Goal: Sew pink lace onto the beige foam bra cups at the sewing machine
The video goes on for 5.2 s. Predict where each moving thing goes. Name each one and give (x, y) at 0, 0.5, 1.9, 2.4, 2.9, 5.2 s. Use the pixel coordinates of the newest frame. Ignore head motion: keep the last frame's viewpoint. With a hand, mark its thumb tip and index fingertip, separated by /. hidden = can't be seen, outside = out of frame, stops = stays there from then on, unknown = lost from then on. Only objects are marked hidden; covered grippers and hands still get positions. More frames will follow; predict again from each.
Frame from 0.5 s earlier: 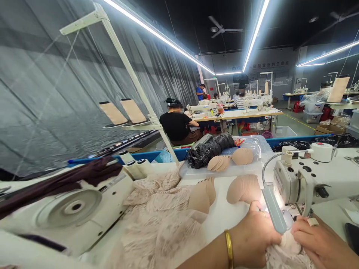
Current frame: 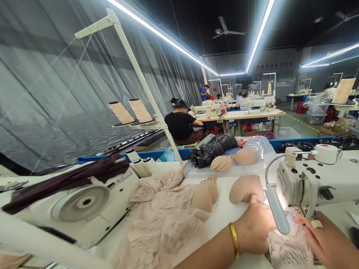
pink lace bra piece: (289, 245) (288, 244) (282, 230) (280, 225) (280, 222) (267, 202)
right hand: (307, 227)/(293, 220) (310, 231)/(293, 219) (298, 234)/(284, 223) (299, 232)/(288, 220) (307, 226)/(295, 219) unknown

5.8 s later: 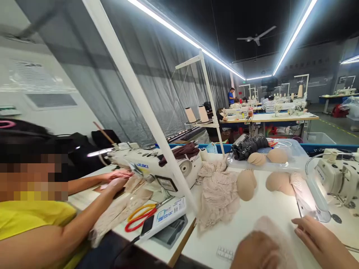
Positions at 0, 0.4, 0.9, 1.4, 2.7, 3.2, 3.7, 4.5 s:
pink lace bra piece: (271, 241) (275, 244) (275, 240) (275, 240) (289, 223) (282, 203) stops
left hand: (267, 247)/(272, 234) (270, 249)/(266, 220) (246, 185)/(246, 187) (242, 184)/(245, 179) (274, 214)/(277, 214) (300, 235)/(296, 230) (304, 226)/(301, 229) (308, 225)/(306, 228)
right hand: (293, 226)/(288, 225) (285, 226)/(288, 233) (290, 220)/(289, 210) (289, 220)/(289, 209) (316, 238)/(305, 217) (314, 230)/(311, 234) (332, 238)/(324, 244) (332, 236)/(315, 232)

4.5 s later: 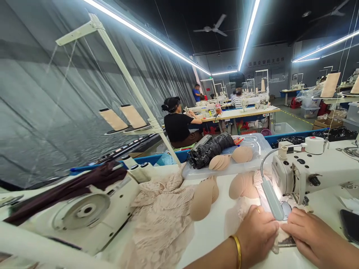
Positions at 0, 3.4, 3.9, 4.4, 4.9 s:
pink lace bra piece: (251, 214) (272, 258) (284, 253) (284, 237) (282, 235)
left hand: (276, 233)/(274, 236) (263, 242)/(269, 236) unknown

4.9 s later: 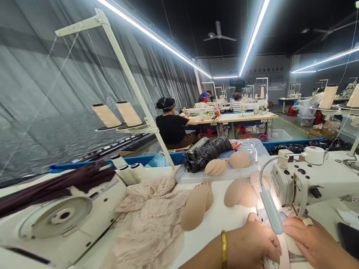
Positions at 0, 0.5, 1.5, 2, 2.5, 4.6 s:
pink lace bra piece: (279, 250) (277, 248) (282, 250) (287, 244) (287, 238) (284, 233)
left hand: outside outside/(268, 264) (261, 239)/(263, 245) unknown
right hand: (294, 234)/(276, 236) (298, 238)/(283, 238) unknown

